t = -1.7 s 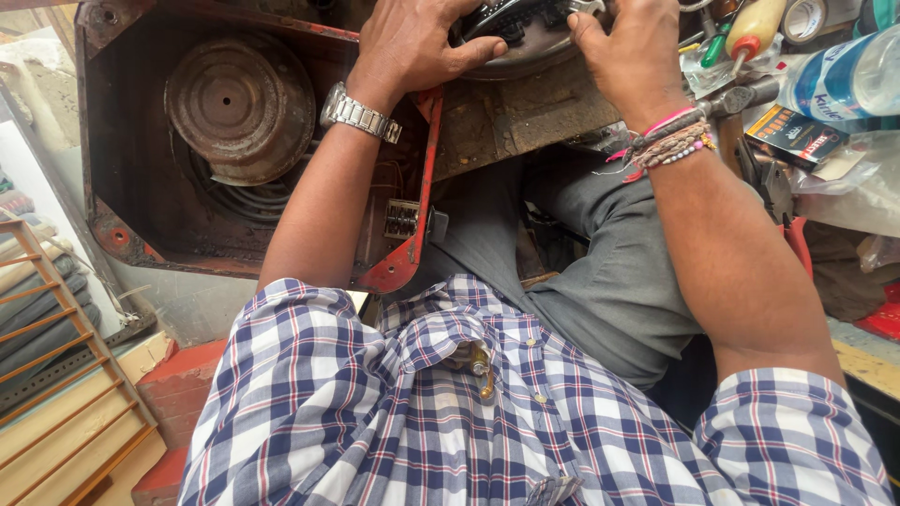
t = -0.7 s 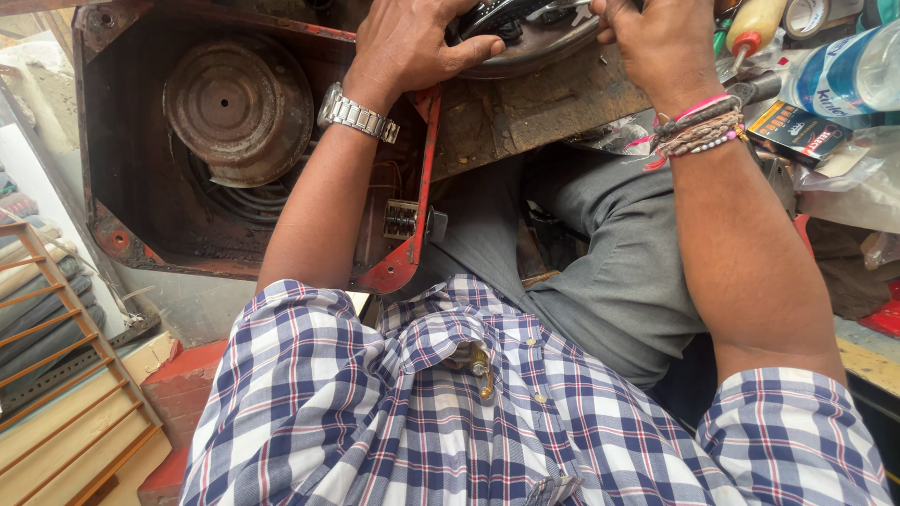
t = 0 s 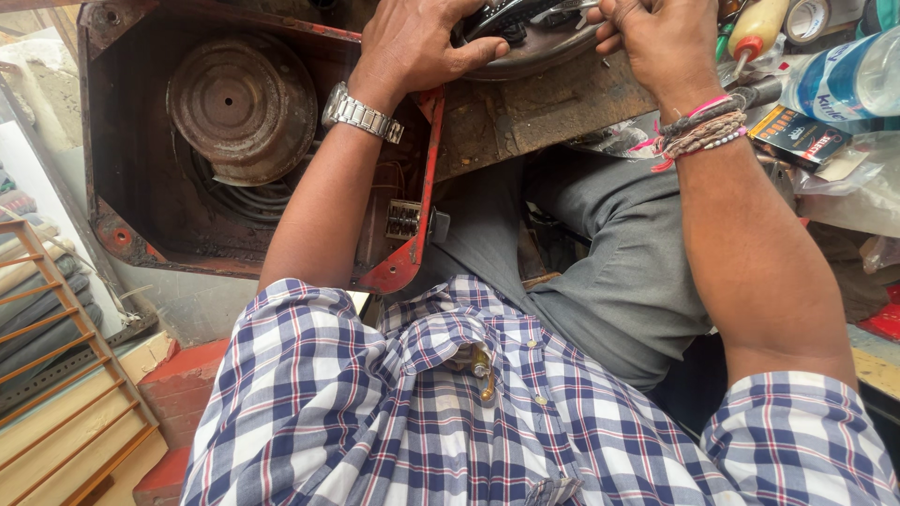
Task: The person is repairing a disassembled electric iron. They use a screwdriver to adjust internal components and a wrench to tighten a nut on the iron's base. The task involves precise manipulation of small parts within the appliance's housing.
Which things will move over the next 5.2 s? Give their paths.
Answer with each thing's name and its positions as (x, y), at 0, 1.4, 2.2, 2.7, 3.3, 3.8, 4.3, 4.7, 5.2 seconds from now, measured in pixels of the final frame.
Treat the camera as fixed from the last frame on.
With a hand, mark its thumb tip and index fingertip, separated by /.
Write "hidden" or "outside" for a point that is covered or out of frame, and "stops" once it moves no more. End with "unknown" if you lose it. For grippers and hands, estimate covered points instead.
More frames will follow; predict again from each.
small silver wrench: (585, 6) outside (591, 1) (594, 2) (580, 10) (577, 23) (521, 74) (561, 28) (577, 9)
black and chrome electric iron: (523, 22) (531, 17) (543, 16) (550, 15) (555, 17) (562, 9) (560, 10) (533, 14) (537, 15)
right hand: outside (601, 6)/(617, 4) unknown

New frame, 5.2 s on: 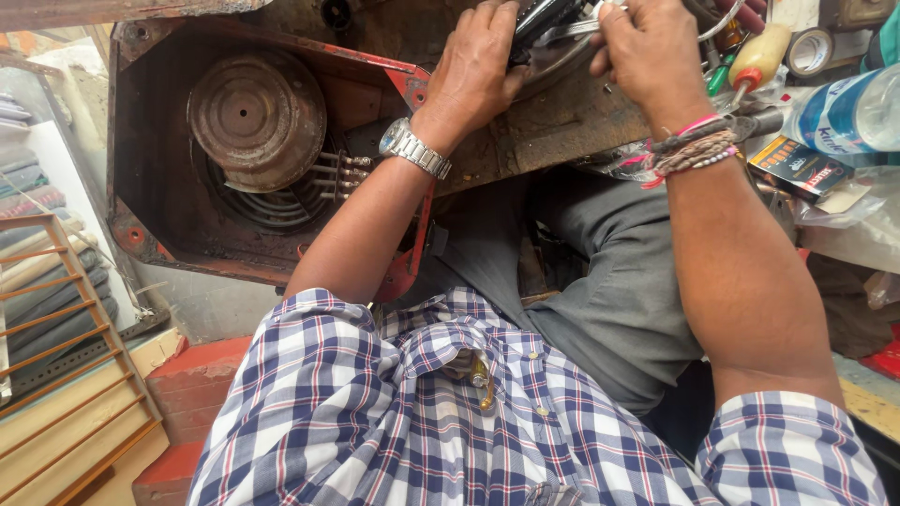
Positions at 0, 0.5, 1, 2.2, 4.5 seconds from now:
small silver wrench: (586, 27) (572, 40) (564, 43) (561, 48) (589, 19)
left hand: (518, 70)/outside (530, 68)/outside (525, 64)/outside (533, 72)/(526, 8) (530, 75)/(527, 10)
right hand: outside/(599, 31) (588, 25)/(582, 69) (581, 35)/(587, 83) (567, 34)/(571, 87) (612, 11)/(619, 21)

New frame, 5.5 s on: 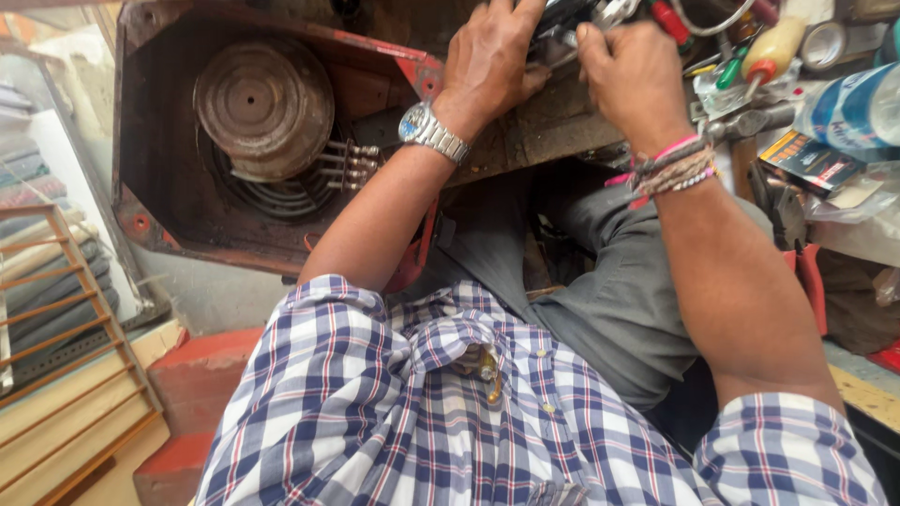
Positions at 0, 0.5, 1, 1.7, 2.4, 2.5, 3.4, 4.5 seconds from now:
small silver wrench: (574, 41) (610, 11) (609, 8) (604, 10) (600, 12) (599, 16) (589, 38) (565, 52)
right hand: (580, 27)/(589, 80) outside/(632, 17) outside/(633, 24) unknown

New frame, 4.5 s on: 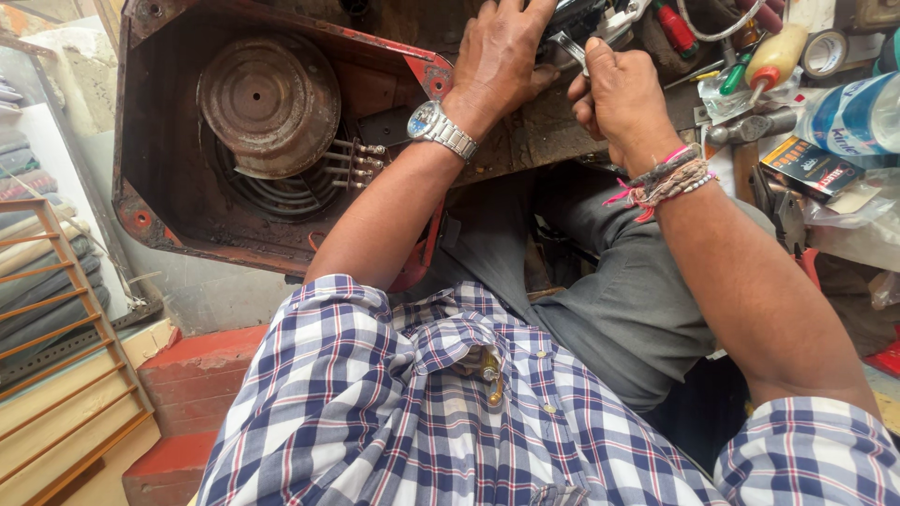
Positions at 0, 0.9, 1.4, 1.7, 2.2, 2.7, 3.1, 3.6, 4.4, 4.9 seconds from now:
small silver wrench: (575, 51) (619, 27) (617, 16) (617, 11) (616, 13) (618, 20) (611, 18) (595, 39) (623, 9) (613, 22)
right hand: (591, 39)/(577, 95) (633, 9)/(642, 40) unknown

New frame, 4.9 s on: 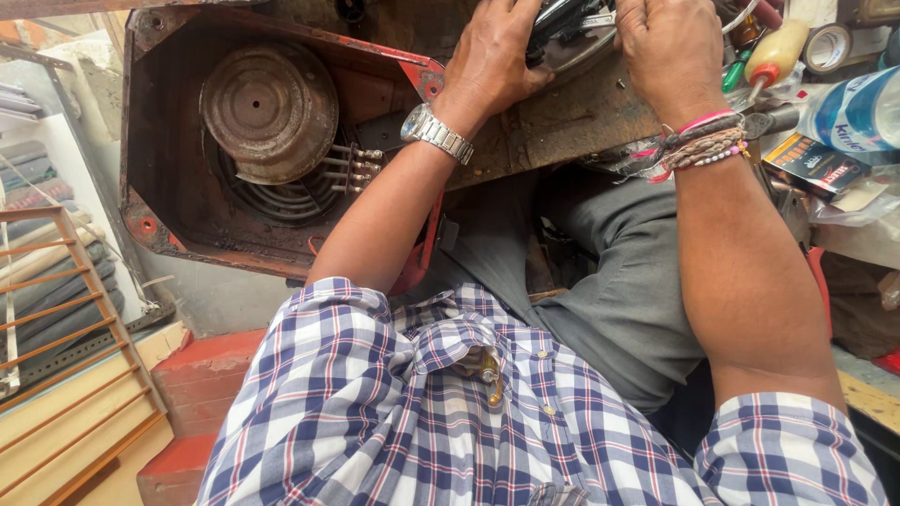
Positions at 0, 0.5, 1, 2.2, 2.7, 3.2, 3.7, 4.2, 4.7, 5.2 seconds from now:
small silver wrench: (603, 20) (594, 28) (596, 20) (570, 49) (622, 17) (598, 20) (601, 15) (598, 34) (578, 47) (573, 51)
right hand: outside/(625, 35) outside/(624, 34) outside/(637, 13) (587, 35)/(583, 90) outside/(639, 21) (612, 0)/(630, 5) outside/(647, 10) (617, 10)/(623, 62) (592, 35)/(596, 84) (589, 38)/(578, 98)

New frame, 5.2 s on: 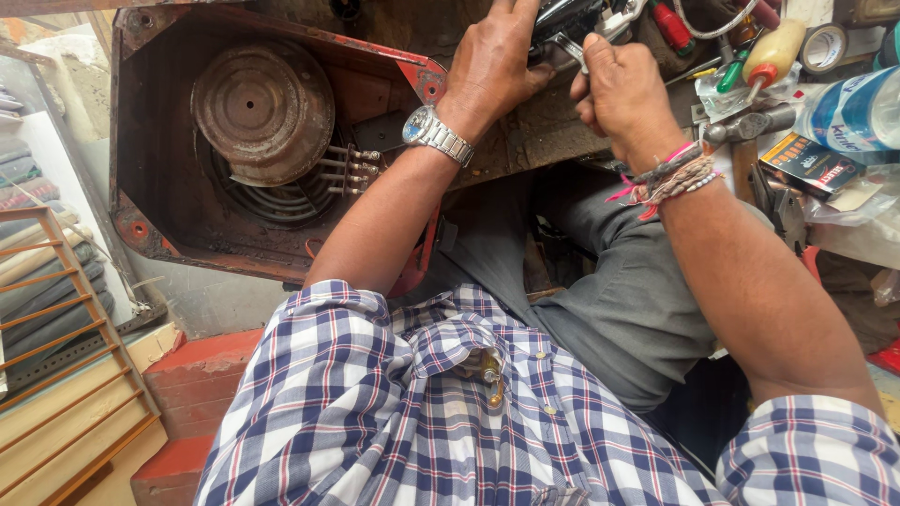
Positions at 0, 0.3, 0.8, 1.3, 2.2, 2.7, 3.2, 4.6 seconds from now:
small silver wrench: (574, 49) (566, 54) (570, 40) (617, 15) (602, 13) (620, 11) (610, 11) (606, 10)
black and chrome electric iron: (565, 22) (566, 25) (566, 22) (571, 26) (566, 24) (567, 25) (566, 23) (583, 28)
left hand: (547, 71)/outside (545, 71)/outside (546, 71)/outside (547, 71)/outside (546, 70)/outside (546, 67)/outside (546, 70)/outside (539, 28)/(553, 5)
right hand: (590, 36)/(578, 96) (580, 45)/(568, 102) (583, 33)/(585, 71) (639, 1)/(641, 30) (629, 1)/(637, 8) outside/(647, 22) outside/(635, 20) (628, 1)/(649, 13)

